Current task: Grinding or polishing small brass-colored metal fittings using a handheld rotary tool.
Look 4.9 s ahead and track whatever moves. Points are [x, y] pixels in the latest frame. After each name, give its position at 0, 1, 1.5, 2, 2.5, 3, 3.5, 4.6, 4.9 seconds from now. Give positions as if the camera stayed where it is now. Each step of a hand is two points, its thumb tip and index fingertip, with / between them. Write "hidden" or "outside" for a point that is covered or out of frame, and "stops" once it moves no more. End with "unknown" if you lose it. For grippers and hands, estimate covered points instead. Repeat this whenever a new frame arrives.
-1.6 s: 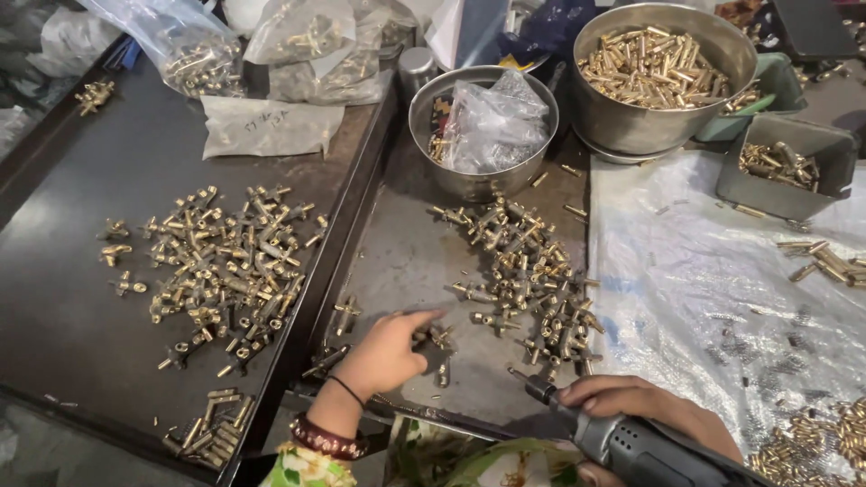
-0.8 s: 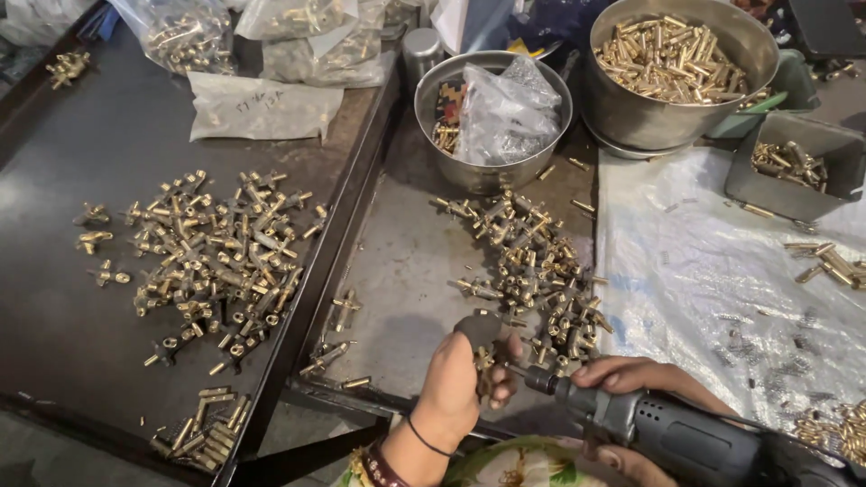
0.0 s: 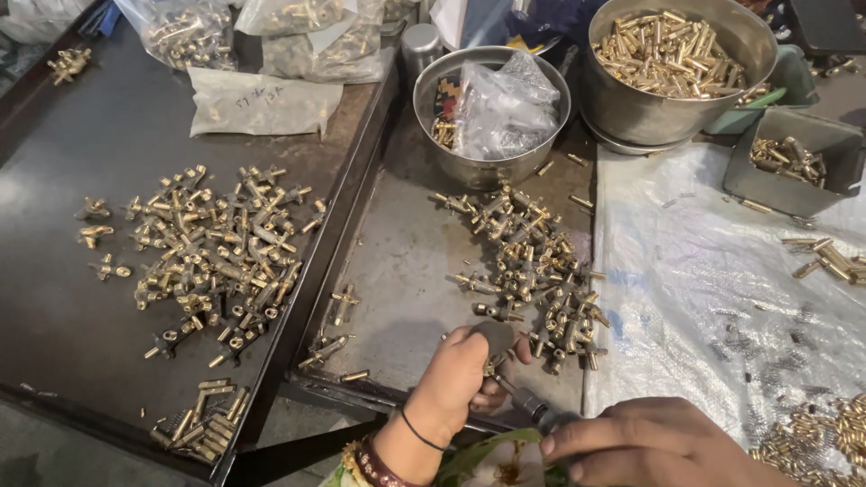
gray handheld rotary tool: [558, 427] [627, 464] [637, 457] [653, 448] [656, 446] [644, 457] [643, 464] [641, 439] [692, 408]
small brass fitting: hidden [458, 369] [470, 345] [490, 369] [488, 355] [491, 358] [496, 363] hidden hidden
small brass fitting: [474, 283] [474, 283] [474, 283] [474, 283] [474, 283] [474, 283] [474, 283] [453, 279] [498, 338]
left hand: [499, 338]/[519, 359] [434, 380]/[463, 363] [464, 361]/[469, 337] [495, 318]/[508, 354] [476, 300]/[507, 348] [480, 319]/[505, 339] [493, 328]/[514, 344] [449, 265]/[456, 257] [505, 295]/[516, 329]
right hand: outside/[590, 467] [630, 468]/[596, 444] [618, 453]/[596, 430] [593, 452]/[598, 408] [586, 449]/[599, 406] [612, 458]/[600, 424] [636, 465]/[599, 439] [588, 452]/[602, 413] [611, 419]/[625, 366]

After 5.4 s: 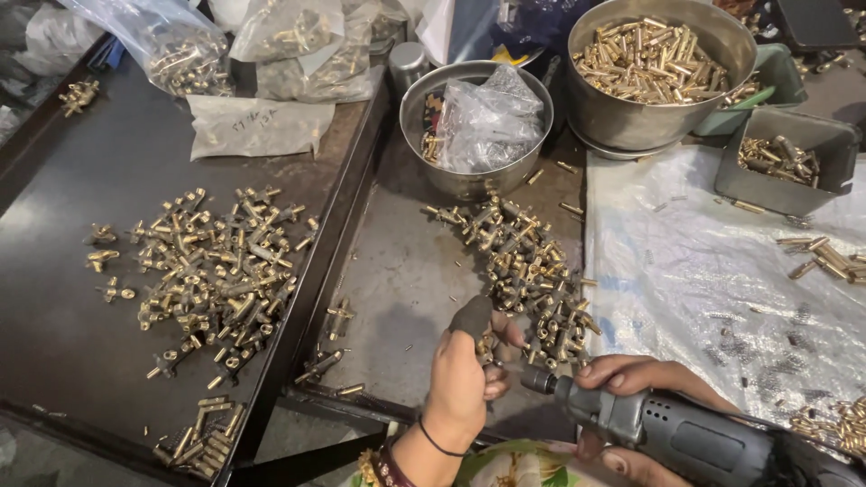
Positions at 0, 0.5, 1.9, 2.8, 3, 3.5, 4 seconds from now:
gray handheld rotary tool: [687, 433] [693, 382] [674, 434] [695, 409] [688, 423] [683, 413] [617, 427]
left hand: [475, 302]/[509, 341] [471, 323]/[498, 327] [482, 321]/[490, 348] [467, 320]/[495, 336] [468, 331]/[493, 336] [284, 285]/[301, 260] [471, 231]/[470, 212]
right hand: [605, 446]/[614, 387] [634, 398]/[616, 337] [596, 446]/[603, 383] [622, 440]/[618, 364] [609, 445]/[607, 377] [602, 419]/[610, 364] [623, 436]/[593, 418]

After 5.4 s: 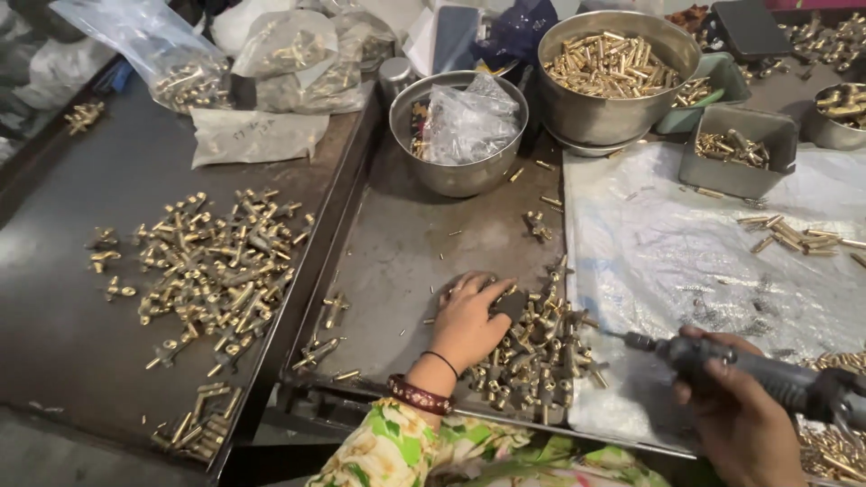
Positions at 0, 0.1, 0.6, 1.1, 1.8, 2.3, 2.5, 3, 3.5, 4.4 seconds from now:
gray handheld rotary tool: [751, 375] [756, 365] [711, 444] [698, 462] outside outside outside outside outside outside
heap of brass fittings: [534, 352] [536, 346] [465, 381] stops
small brass fitting: [537, 226] [537, 226] [519, 252] [464, 382] [462, 415] [471, 429] [466, 435] hidden hidden hidden
small brass fitting: hidden hidden hidden hidden [406, 366] [406, 366] [406, 366] [406, 366] [425, 391] [460, 432]
left hand: [501, 317]/[510, 283] [489, 302]/[496, 271] [507, 274]/[519, 268] [462, 345]/[471, 371] [460, 365]/[490, 402] [489, 393]/[507, 425] [485, 397]/[508, 429] [379, 371]/[382, 338] [420, 345]/[433, 358] [464, 379]/[492, 405]
right hand: [718, 369]/[715, 340] [721, 352]/[715, 331] [665, 445]/[675, 408] unknown

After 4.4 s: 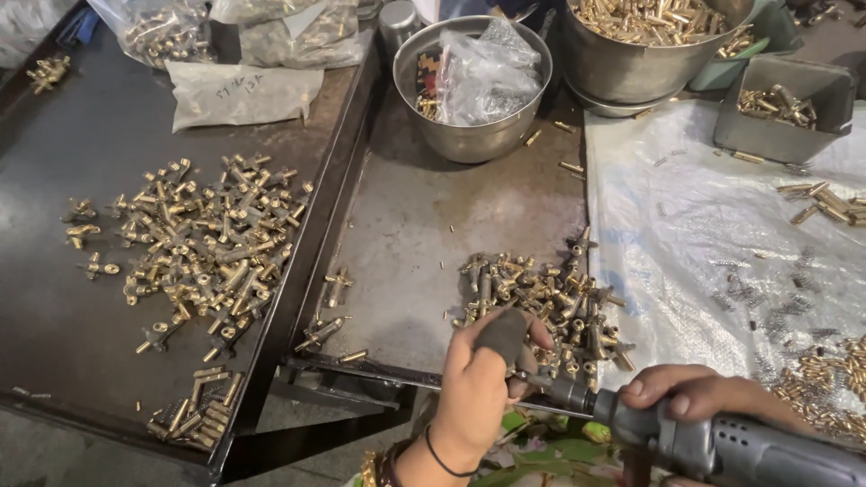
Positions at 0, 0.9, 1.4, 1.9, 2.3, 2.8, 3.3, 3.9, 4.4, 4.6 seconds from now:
gray handheld rotary tool: [737, 449] [718, 445] [711, 447] [722, 431] [741, 441] [680, 480] [707, 480] outside [763, 428] [762, 417]
brass fitting with shiny flange: hidden [471, 280] [457, 237] [474, 316] [511, 342] [521, 366] [519, 370] [522, 382] [525, 361] [528, 352]
left hand: [512, 320]/[541, 348] [470, 301]/[468, 272] [447, 261]/[434, 228] [474, 280]/[482, 277] [511, 295]/[536, 341] [521, 329]/[545, 349] [518, 315]/[544, 346] [519, 324]/[548, 342] [502, 322]/[528, 318] [505, 318]/[528, 311]
right hand: [707, 451]/[681, 395] [684, 443]/[668, 412] [640, 457]/[649, 401] [633, 445]/[652, 387] [649, 450]/[667, 390] [709, 474]/[664, 449] [728, 477]/[676, 444] outside/[669, 467] [683, 447]/[696, 373] [699, 435]/[696, 356]

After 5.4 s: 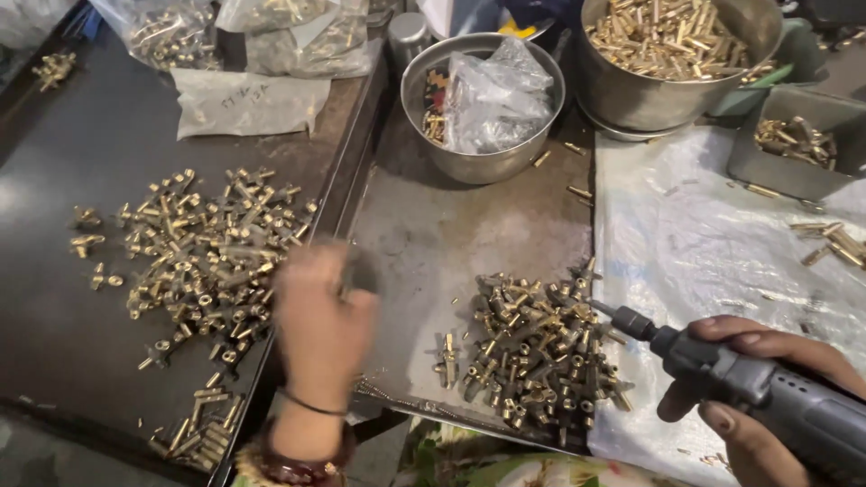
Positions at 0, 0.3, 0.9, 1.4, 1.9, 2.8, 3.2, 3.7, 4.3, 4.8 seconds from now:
gray handheld rotary tool: [771, 399] [739, 392] [751, 405] [734, 373] [694, 434] [690, 417] [741, 378] [760, 374] [742, 333] [784, 367]
brass fitting with shiny flange: [310, 269] [246, 233] stops
small brass fitting: [448, 360] [455, 346] [524, 351] [519, 314] [542, 332] [529, 324] [536, 300] [549, 287] [719, 359] [530, 284]
left hand: [358, 297]/[349, 261] [449, 369]/[457, 331] [529, 295]/[544, 306] [511, 277]/[535, 311] [526, 294]/[558, 304] [521, 281]/[554, 287] [512, 262]/[540, 259] [527, 250]/[558, 255] [712, 390]/[729, 275] [538, 242]/[574, 265]
right hand: [701, 411]/[743, 346] [667, 402]/[692, 341] [667, 426]/[677, 357] [653, 395]/[658, 334] [701, 431]/[663, 413] [713, 412]/[673, 399] [670, 406]/[680, 339] [668, 392]/[693, 320] [631, 349]/[630, 295] [681, 374]/[710, 312]

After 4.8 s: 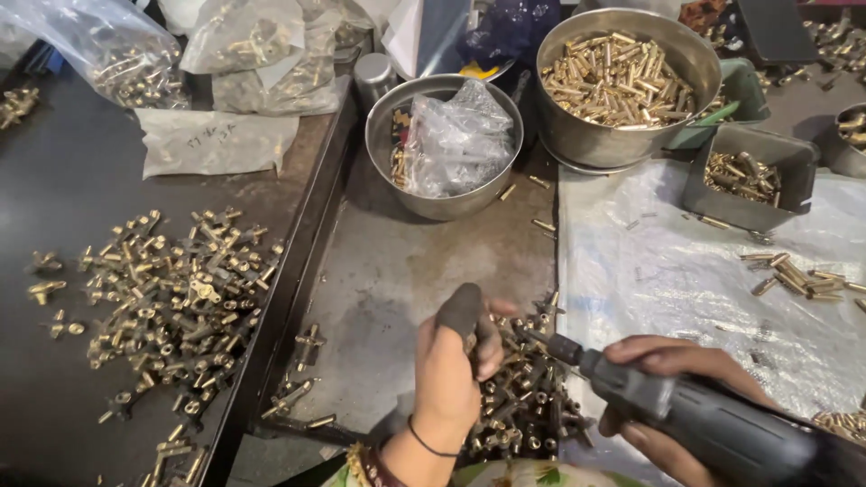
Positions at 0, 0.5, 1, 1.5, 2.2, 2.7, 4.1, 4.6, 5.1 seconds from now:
gray handheld rotary tool: [704, 422] [680, 448] [657, 455] [659, 456] [669, 434] [664, 435] [648, 463] stops
small brass fitting: [472, 344] [498, 354] [503, 362] [503, 361] [517, 371] [600, 435] [498, 369] [491, 373] hidden
left hand: [485, 296]/[521, 316] [494, 304]/[526, 333] [494, 315]/[525, 332] [495, 324]/[524, 332] [560, 390]/[577, 356] [651, 476]/[663, 396] [489, 317]/[524, 334] [483, 318]/[514, 337] [422, 368]/[451, 335]
right hand: [617, 427]/[640, 367] [611, 449]/[624, 398] [664, 452]/[624, 420] [650, 453]/[620, 421] [590, 431]/[594, 377] [595, 402]/[578, 367] [667, 457]/[626, 434] [650, 468]/[616, 441] [616, 466]/[605, 421]

